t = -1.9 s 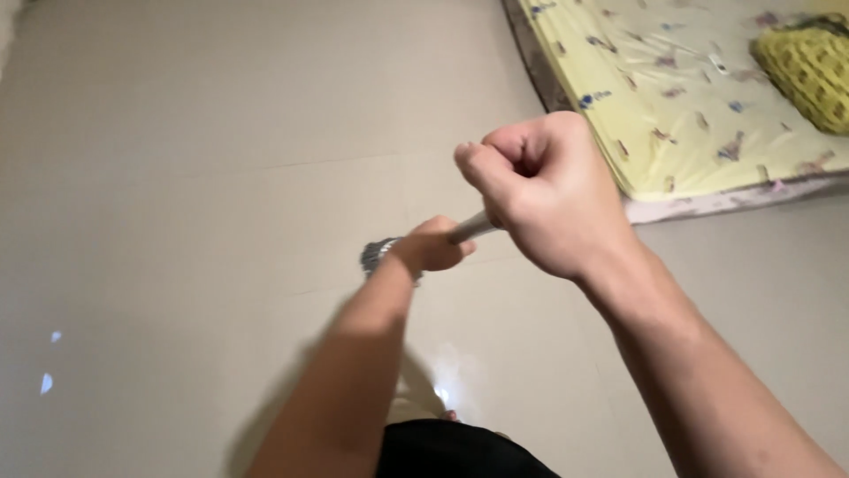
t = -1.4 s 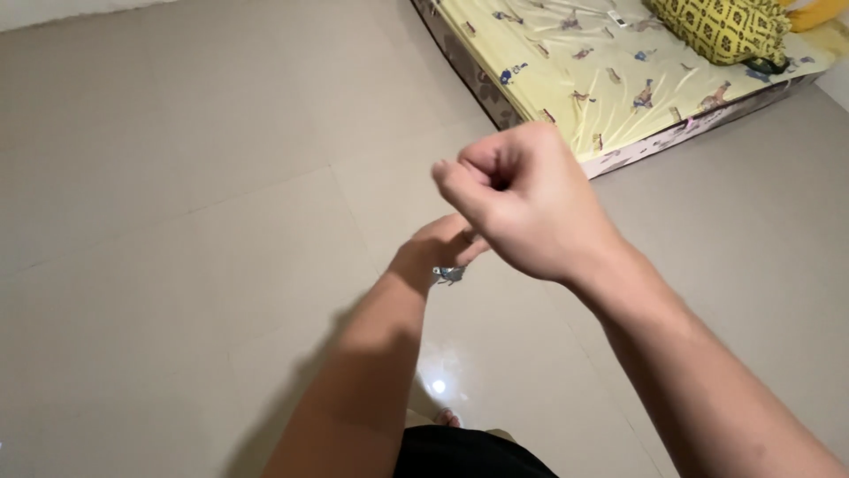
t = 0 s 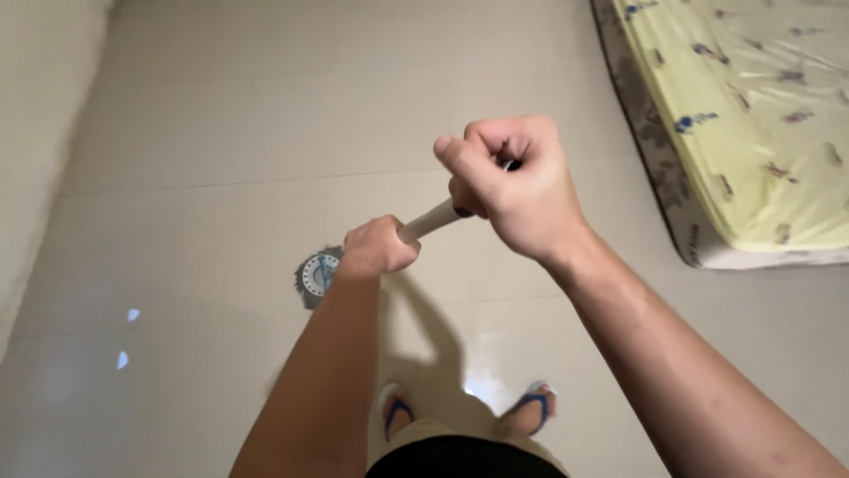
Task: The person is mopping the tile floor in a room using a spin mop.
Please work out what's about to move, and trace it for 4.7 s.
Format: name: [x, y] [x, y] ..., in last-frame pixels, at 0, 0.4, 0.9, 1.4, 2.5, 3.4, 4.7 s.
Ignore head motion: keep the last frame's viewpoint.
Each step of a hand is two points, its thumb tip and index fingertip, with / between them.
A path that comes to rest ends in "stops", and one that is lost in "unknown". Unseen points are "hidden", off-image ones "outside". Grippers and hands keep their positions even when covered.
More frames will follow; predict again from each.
spin mop with gray handle: [413, 231] [519, 227] [626, 216] [681, 208] [686, 135] [523, 95] [526, 116]
left hand: [413, 247]/[406, 244] [498, 249]/[490, 246] [606, 240]/[591, 240] [656, 233]/[653, 239] [668, 172]/[645, 178] [509, 117]/[514, 107] [525, 150]/[518, 154]
right hand: [444, 141]/[482, 195] [602, 118]/[647, 181] [734, 116]/[764, 181] [788, 117]/[822, 182] outside/[821, 48] [565, 17]/[605, 50] outside/[623, 27]

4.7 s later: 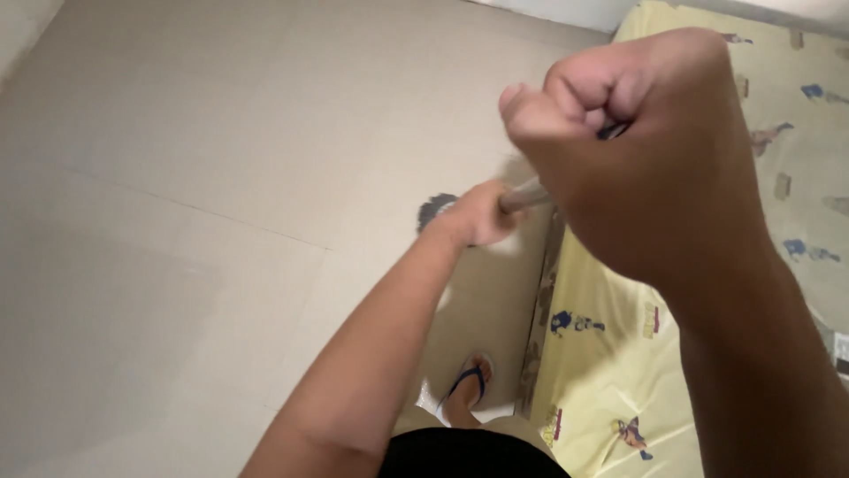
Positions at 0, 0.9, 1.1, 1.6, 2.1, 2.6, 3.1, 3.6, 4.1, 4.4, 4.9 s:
spin mop with gray handle: [512, 200] [328, 218] [310, 232] [446, 237] [602, 282] [495, 286] [345, 268] [481, 293] [714, 396] [636, 417] [471, 333]
left hand: [526, 218]/[521, 218] [343, 230]/[332, 212] [339, 235]/[340, 235] [454, 240]/[459, 236] [609, 283]/[616, 272] [538, 246]/[553, 240] [370, 265]/[367, 261] [484, 291]/[478, 283] [677, 376]/[655, 364] [680, 371]/[685, 373] [500, 306]/[527, 283]
right hand: [527, 94]/[612, 172] [211, 225]/[298, 238] [287, 179]/[344, 216] [503, 172]/[553, 239] [652, 255]/[753, 353] [465, 261]/[555, 339] [317, 220]/[374, 281] [556, 249]/[600, 328] outside [705, 413]/outside [450, 332]/[517, 411]

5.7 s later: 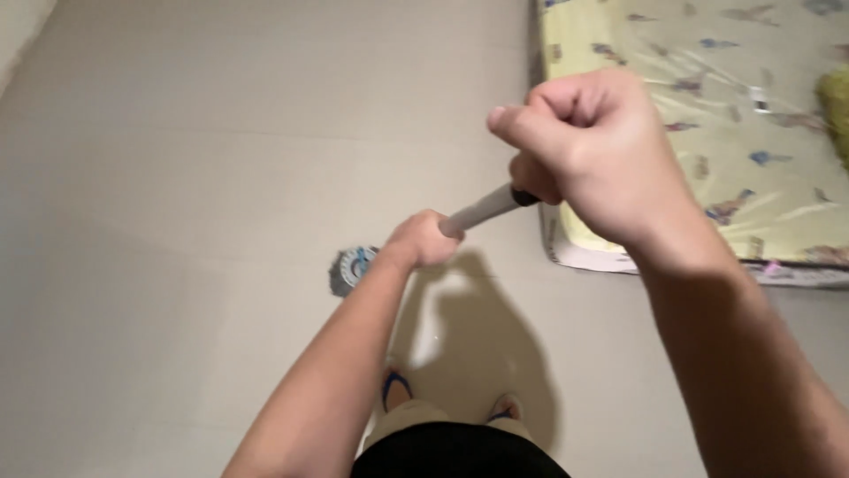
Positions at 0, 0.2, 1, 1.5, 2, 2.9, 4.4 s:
spin mop with gray handle: [454, 226] [546, 231] [532, 243] [308, 208] [201, 153] [233, 55] outside
left hand: [459, 233]/[452, 234] [541, 244]/[534, 241] [554, 230]/[557, 228] [343, 208]/[352, 205] [235, 180]/[243, 185] [262, 100]/[264, 104] [457, 1]/[460, 18]
right hand: [500, 111]/[556, 170] [641, 111]/[704, 185] [481, 300]/[562, 296] [267, 176]/[314, 206] [142, 57]/[198, 92] outside outside

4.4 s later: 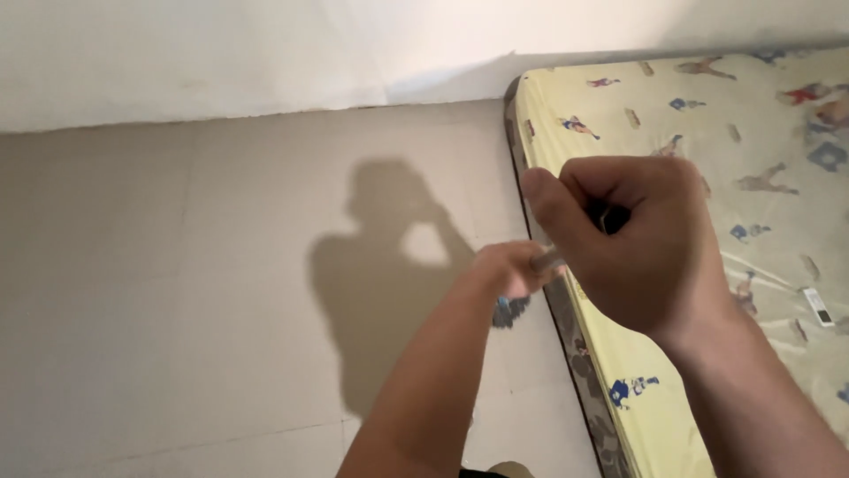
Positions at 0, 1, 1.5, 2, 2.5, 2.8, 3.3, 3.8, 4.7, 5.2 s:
spin mop with gray handle: [541, 263] [352, 219] [406, 189] [519, 213] [459, 209] [373, 194] [329, 224] [460, 209] [436, 200] [321, 208]
left hand: [556, 272]/[553, 280] [350, 241]/[353, 237] [406, 212]/[405, 216] [544, 214]/[545, 226] [474, 206]/[478, 207] [380, 208]/[382, 212] [340, 243]/[338, 241] [467, 231]/[459, 234] [458, 208]/[459, 201] [336, 221]/[335, 224]
right hand: [539, 178]/[580, 253] [382, 164]/[417, 198] [445, 69]/[463, 125] [517, 128]/[530, 184] [437, 117]/[470, 168] [366, 122]/[408, 168] [354, 119]/[378, 161] [510, 82]/[515, 137] [411, 126]/[459, 174] [321, 140]/[371, 187]

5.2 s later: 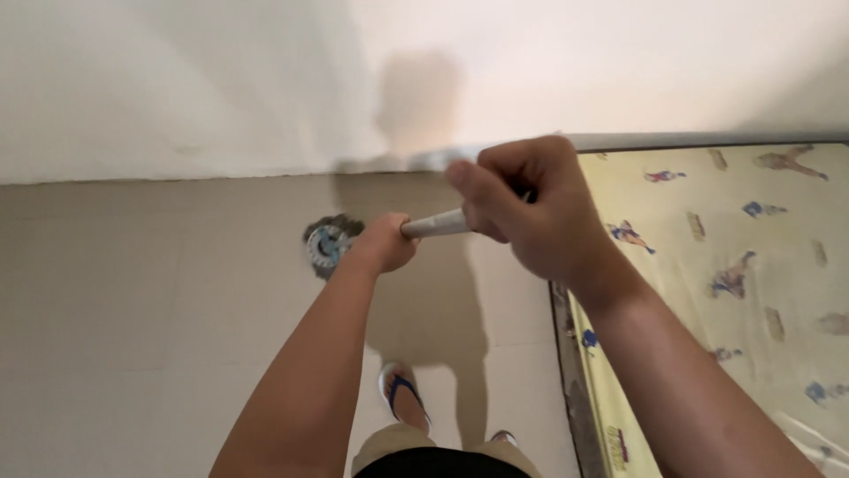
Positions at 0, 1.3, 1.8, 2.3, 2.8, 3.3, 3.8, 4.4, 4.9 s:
spin mop with gray handle: [414, 230] [570, 211] [472, 209] [399, 193] [354, 211] [456, 186] [567, 249] [377, 203] [369, 228]
left hand: [415, 238]/[412, 239] [560, 225]/[558, 231] [487, 181]/[475, 200] [393, 208]/[391, 193] [359, 225]/[351, 225] [469, 191]/[472, 193] [575, 263]/[574, 260] [382, 163]/[401, 164] [385, 244]/[373, 247]
right hand: [456, 169]/[504, 230] [631, 98]/[652, 172] [432, 207]/[474, 217] [337, 173]/[378, 197] [374, 153]/[392, 190] [455, 107]/[456, 127] [565, 148]/[576, 200] [314, 177]/[337, 211] [393, 140]/[402, 191]

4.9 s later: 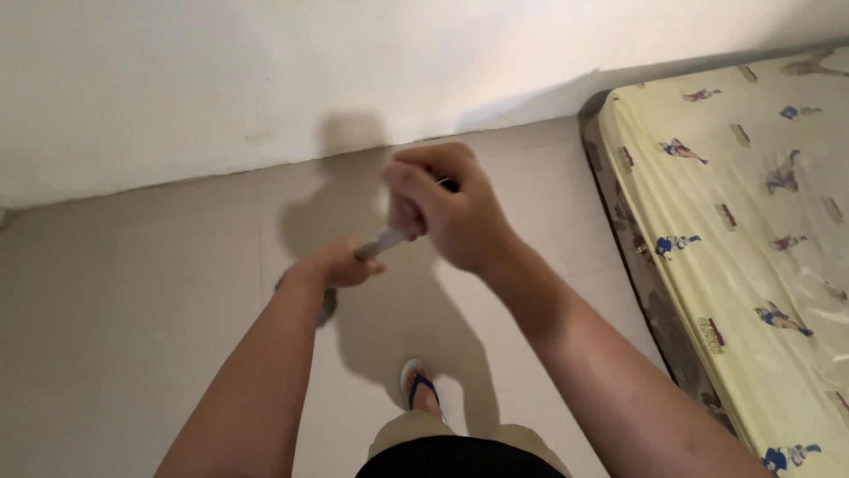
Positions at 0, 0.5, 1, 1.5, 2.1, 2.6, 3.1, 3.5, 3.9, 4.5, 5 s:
spin mop with gray handle: [367, 251] [496, 258] [656, 304] [572, 319] [420, 312] [477, 337] [713, 396] [682, 422] [489, 369] [272, 398] [353, 414]
left hand: [379, 265]/[367, 270] [494, 269]/[482, 274] [657, 298]/[650, 291] [560, 316]/[546, 319] [438, 308]/[415, 319] [479, 333]/[459, 344] [673, 372]/[663, 374] [654, 406]/[628, 399] [502, 349]/[493, 339] [337, 362]/[335, 359] [395, 382]/[371, 397]
right hand: [388, 165]/[403, 209] [585, 179]/[596, 242] [757, 252]/[764, 323] [658, 260]/[667, 347] [464, 239]/[499, 322] [595, 274]/[632, 352] outside [807, 364]/outside [467, 355]/[533, 443] [148, 420]/[258, 451] [338, 399]/[418, 454]

